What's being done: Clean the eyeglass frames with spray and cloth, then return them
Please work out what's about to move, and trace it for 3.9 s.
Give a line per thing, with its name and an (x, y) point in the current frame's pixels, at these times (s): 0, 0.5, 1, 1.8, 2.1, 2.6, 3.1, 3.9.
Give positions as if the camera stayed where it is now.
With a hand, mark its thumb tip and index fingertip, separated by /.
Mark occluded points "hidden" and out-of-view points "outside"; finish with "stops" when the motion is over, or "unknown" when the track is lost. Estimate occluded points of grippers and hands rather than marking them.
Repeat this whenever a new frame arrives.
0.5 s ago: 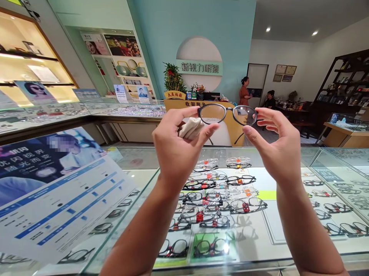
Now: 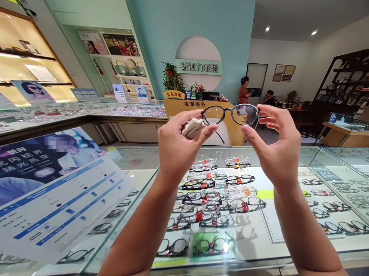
left hand: (221, 125)/(205, 113) (221, 130)/(199, 113) (224, 129)/(203, 113) (220, 126)/(204, 108) (221, 125)/(205, 106) (219, 129)/(190, 105) (220, 127)/(194, 107) unknown
right hand: (243, 126)/(253, 108) (237, 127)/(244, 114) (237, 128)/(242, 117) (241, 126)/(252, 105) (236, 131)/(249, 102) (236, 129)/(245, 106) (236, 129)/(246, 106) (254, 114)/(251, 115)

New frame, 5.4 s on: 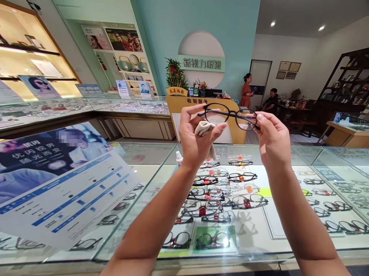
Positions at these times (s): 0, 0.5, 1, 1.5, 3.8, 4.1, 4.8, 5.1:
round black eyeglasses: (232, 116) (225, 116) (231, 134) (225, 132) (240, 169) stops
black eyeglasses with yellow tag: (240, 158) (240, 158) (240, 158) (240, 158) (235, 159) (237, 152) (234, 129) (232, 129)
beige cleaning cloth: (205, 130) (205, 141) (210, 152) (213, 155) (201, 136) (202, 140) (202, 150) (204, 150)
left hand: (228, 127)/(205, 109) (218, 114)/(209, 115) (230, 125)/(230, 138) (234, 128)/(231, 141) (216, 131)/(213, 134) unknown
right hand: (255, 115)/(253, 114) (256, 119)/(247, 114) (227, 141)/(223, 127) (232, 137)/(225, 136) (242, 164)/(240, 161) (243, 153)/(240, 153) (243, 134)/(231, 132) (239, 134)/(228, 133)

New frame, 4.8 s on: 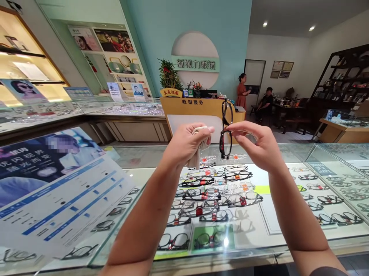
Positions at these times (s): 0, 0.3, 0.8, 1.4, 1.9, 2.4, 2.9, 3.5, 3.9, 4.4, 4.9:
black eyeglasses with yellow tag: (226, 130) (224, 130) (222, 126) (225, 130) (235, 133) (243, 125) (242, 125) (252, 114) (261, 109) (259, 109) (254, 111)
beige cleaning cloth: (196, 150) (198, 151) (200, 146) (203, 143) (189, 128) (176, 122) (218, 143) (213, 139) (188, 135) (198, 141) (208, 148)
small white spray bottle: hidden hidden hidden hidden (176, 165) (176, 165) (176, 165) (176, 165) (176, 165) (176, 165) (187, 151)
left hand: (218, 130)/(207, 141) (220, 127)/(215, 136) (229, 142)/(217, 134) (231, 142)/(217, 138) (209, 127)/(203, 129) (197, 116)/(190, 113) (227, 140)/(233, 134) (226, 136)/(224, 138) (201, 135)/(200, 128) (181, 164)/(174, 153) unknown
right hand: (235, 134)/(223, 132) (231, 134)/(221, 133) (228, 132)/(220, 132) (225, 132)/(225, 133) (235, 137)/(239, 139) (242, 128)/(247, 130) (243, 126)/(245, 129) (251, 114)/(249, 119) (262, 108)/(258, 115) (259, 110)/(261, 114) (256, 111)/(258, 115)

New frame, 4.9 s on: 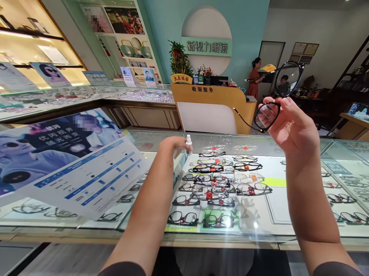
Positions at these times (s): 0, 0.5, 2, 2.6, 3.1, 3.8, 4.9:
black eyeglasses with yellow tag: (277, 98) (274, 101) (237, 128) (243, 120) (247, 118) (248, 116) (254, 114)
beige cleaning cloth: (222, 136) (234, 144) (217, 143) hidden hidden hidden (206, 122)
small white spray bottle: (202, 139) (234, 106) (227, 122) (228, 128) (228, 120) (190, 139) (193, 143)
right hand: (280, 97)/(281, 103) (277, 99)/(278, 106) (233, 125)/(239, 132) (243, 116)/(248, 123) (247, 113)/(251, 120) (246, 113)/(252, 119) (253, 109)/(260, 117)

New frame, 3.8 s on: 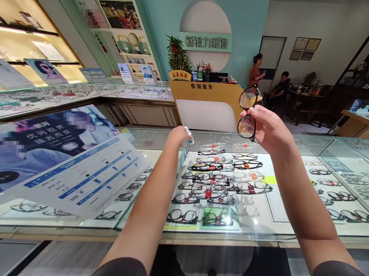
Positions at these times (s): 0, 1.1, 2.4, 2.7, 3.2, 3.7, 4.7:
black eyeglasses with yellow tag: (248, 112) (254, 109) (246, 111) (248, 109) (249, 107) (249, 108) (237, 124)
beige cleaning cloth: hidden (205, 119) (227, 134) (235, 138) (242, 135) (239, 136) (223, 114)
left hand: (193, 139)/(188, 137) (200, 102)/(206, 94) (237, 110)/(229, 109) (248, 127)/(241, 129) (259, 129)/(246, 125) (247, 120)/(238, 130) (221, 93)/(230, 116)
right hand: (246, 108)/(252, 115) (253, 104)/(261, 113) (243, 109)/(246, 117) (247, 108)/(249, 116) (249, 106)/(249, 114) (251, 103)/(250, 114) (234, 123)/(241, 128)

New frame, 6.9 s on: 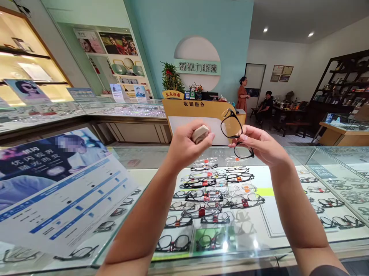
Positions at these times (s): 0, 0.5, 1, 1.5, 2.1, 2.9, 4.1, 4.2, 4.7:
black eyeglasses with yellow tag: (238, 138) (243, 150) (243, 148) (233, 127) (226, 117) (229, 116) (227, 119) stops
beige cleaning cloth: (200, 134) (208, 145) (209, 143) (192, 135) (188, 131) (195, 129) stops
left hand: (218, 135)/(207, 139) (232, 162)/(223, 130) (232, 157)/(222, 133) (223, 144)/(200, 117) (219, 131)/(193, 115) (218, 126)/(204, 114) (218, 129)/(201, 119) (218, 129)/(200, 117) (219, 131)/(201, 115)
right hand: (239, 135)/(242, 141) (242, 149)/(248, 156) (240, 148)/(247, 155) (240, 145)/(249, 115) (241, 131)/(252, 109) (243, 127)/(253, 105) (239, 128)/(245, 113) (237, 129)/(243, 115) (235, 132)/(239, 117)

